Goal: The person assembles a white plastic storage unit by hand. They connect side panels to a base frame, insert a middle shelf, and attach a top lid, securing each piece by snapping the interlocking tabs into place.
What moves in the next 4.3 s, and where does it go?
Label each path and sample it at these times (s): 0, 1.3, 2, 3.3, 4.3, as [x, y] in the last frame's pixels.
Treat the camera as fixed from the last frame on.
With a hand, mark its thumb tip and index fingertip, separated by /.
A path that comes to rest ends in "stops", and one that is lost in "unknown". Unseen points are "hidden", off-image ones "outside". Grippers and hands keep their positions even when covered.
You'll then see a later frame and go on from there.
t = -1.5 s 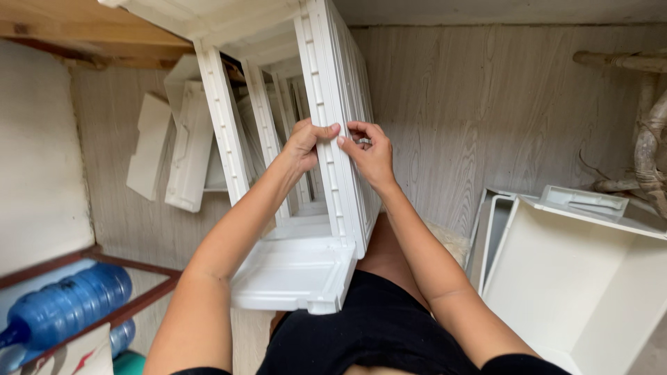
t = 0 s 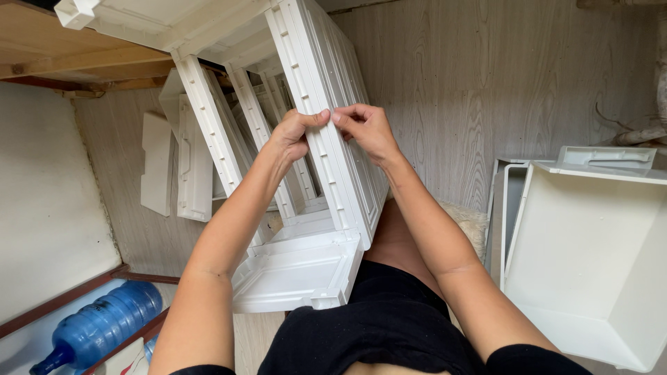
white plastic drawer cabinet frame: [276, 146] [297, 138] [360, 80] [419, 45] [421, 11]
left hand: [327, 112]/[331, 109] [236, 157]/[223, 142] [308, 133]/[313, 131] [271, 137]/[276, 128] [210, 66]/[239, 43]
right hand: [334, 119]/[334, 114] [363, 194]/[351, 139] [588, 82]/[544, 75] [535, 163]/[547, 126] [575, 26]/outside

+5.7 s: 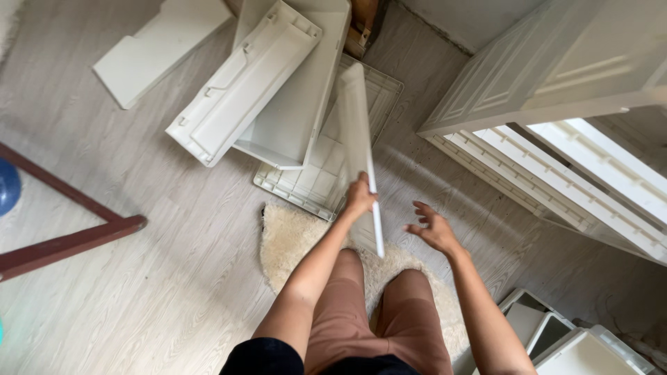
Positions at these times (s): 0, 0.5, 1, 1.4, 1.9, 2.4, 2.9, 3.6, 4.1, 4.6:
white plastic drawer cabinet frame: [563, 141] [563, 141] [582, 129] [586, 172] outside [606, 237] [569, 213] [566, 178] [576, 133] [593, 93]
thin white plastic back panel: [360, 151] [482, 200] outside outside outside outside outside outside outside outside
left hand: [375, 195]/[368, 181] [414, 216]/[424, 215] [561, 160]/[603, 159] [492, 206]/[532, 200] outside outside outside outside outside outside
right hand: [405, 227]/[415, 204] [546, 256]/[543, 230] outside unknown

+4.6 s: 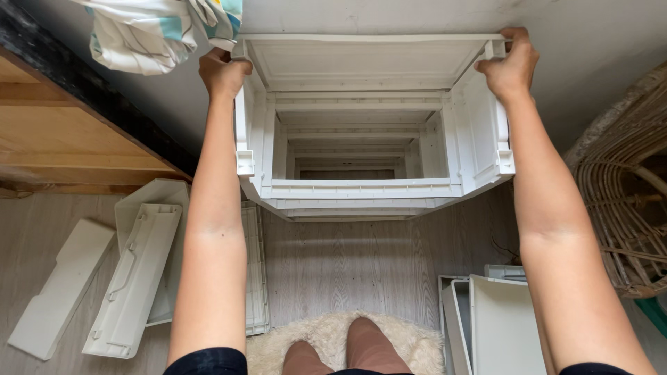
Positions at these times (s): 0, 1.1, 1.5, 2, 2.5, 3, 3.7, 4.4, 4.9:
white plastic drawer cabinet frame: [365, 141] [396, 149] stops
thin white plastic back panel: [365, 65] hidden hidden hidden [378, 70] stops
white plastic top lid: [253, 271] [253, 271] [250, 250] [235, 251] [216, 277] [107, 302] [361, 257] [438, 35] [421, 23]
left hand: [248, 69]/[240, 54] [242, 280]/[240, 276] [285, 282]/[279, 280] [267, 280]/[254, 273] [218, 318]/[206, 290] outside [173, 336]/[175, 277] outside/[187, 15] outside
right hand: [477, 64]/[505, 35] [256, 251]/[247, 249] [294, 256]/[288, 254] [326, 260]/[321, 257] [223, 326]/[210, 299] [302, 271]/[299, 257] [528, 228]/[510, 204] outside outside

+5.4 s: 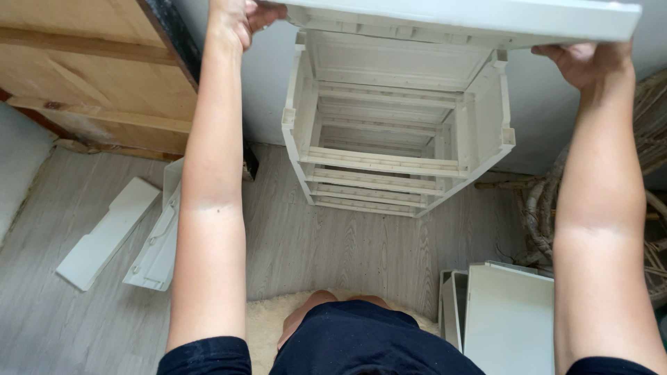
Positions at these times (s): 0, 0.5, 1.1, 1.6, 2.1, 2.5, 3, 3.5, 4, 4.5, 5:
white plastic drawer cabinet frame: [388, 135] [388, 135] [388, 135] [388, 135] [388, 135] [378, 181] [378, 186] [348, 210] [378, 262] [361, 256] [324, 250]
white plastic top lid: [438, 21] [406, 82] [414, 82] [408, 85] [399, 82] [404, 93] [411, 104] [411, 137] [362, 147] [338, 135] [313, 128]
left hand: outside [278, 96]/[278, 79] [285, 106]/[284, 82] [265, 119]/[269, 105] [325, 144]/[303, 118] [265, 134]/[251, 119] [259, 129]/[257, 120] [257, 98]/[265, 92] [397, 171]/[392, 119] [447, 217]/[442, 191] [395, 223]/[395, 199]
right hand: [599, 19]/[565, 7] [525, 100]/[523, 81] [532, 93]/[542, 78] [548, 124]/[547, 114] [544, 75]/[534, 69] [527, 50]/[511, 52] [556, 67]/[513, 62] [557, 156]/[523, 144] [480, 205]/[482, 190] [432, 225]/[441, 200] [368, 231]/[388, 211]

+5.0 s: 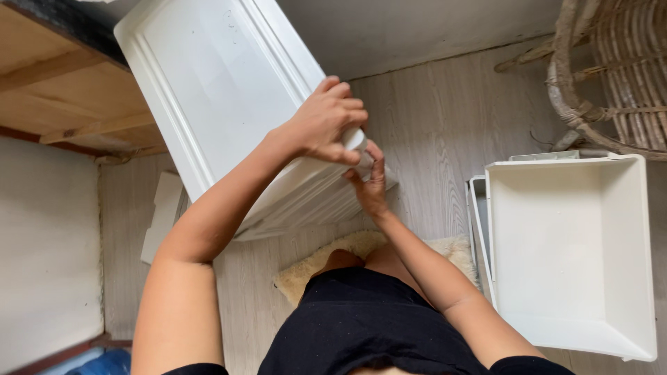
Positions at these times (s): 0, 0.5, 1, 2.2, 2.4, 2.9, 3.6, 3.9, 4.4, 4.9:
white plastic drawer cabinet frame: [307, 203] [287, 200] [298, 197] [306, 200] [304, 195] [307, 190] [310, 192] [305, 186] [305, 189] [310, 190]
thin white plastic back panel: hidden [318, 103] [320, 81] [329, 103] [326, 98] [328, 93] [332, 95] [331, 93] [321, 94] hidden
white plastic top lid: [224, 89] [215, 111] [237, 97] [236, 102] [231, 96] [234, 92] [239, 93] [234, 91] [226, 102] [232, 105]
left hand: [352, 159]/[351, 132] [306, 178]/[315, 150] [345, 161]/[343, 142] [349, 157]/[343, 154] [339, 147]/[334, 147] [339, 145]/[335, 147] [345, 144]/[332, 148] [338, 137]/[324, 143] [339, 142]/[328, 144] [346, 141]/[335, 140]
right hand: [346, 172]/[362, 145] [331, 176]/[344, 152] [338, 172]/[350, 151] [341, 171]/[350, 150] [339, 172]/[348, 149] [348, 169]/[349, 148] [347, 169]/[347, 150] [341, 169]/[344, 147] [343, 168]/[346, 149] [345, 167]/[349, 149]

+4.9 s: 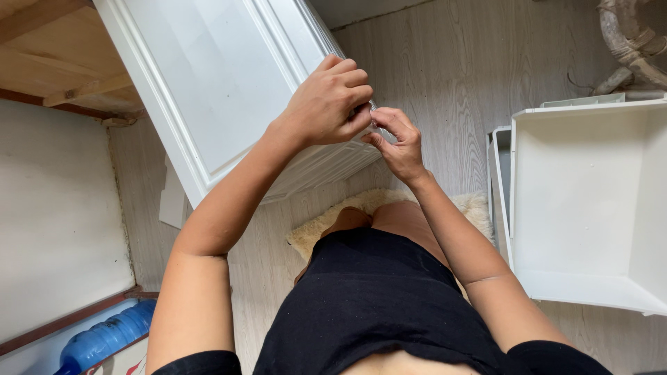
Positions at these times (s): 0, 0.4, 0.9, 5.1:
white plastic drawer cabinet frame: [323, 169] [336, 193] [297, 225] [239, 210]
white plastic top lid: [224, 73] [232, 116] [249, 149] [73, 170]
left hand: [364, 110]/[350, 109] [319, 159]/[329, 154] [238, 242]/[198, 220] [94, 251]/[98, 239]
right hand: [362, 137]/[366, 116] [354, 167]/[345, 128] [372, 162]/[344, 146] unknown

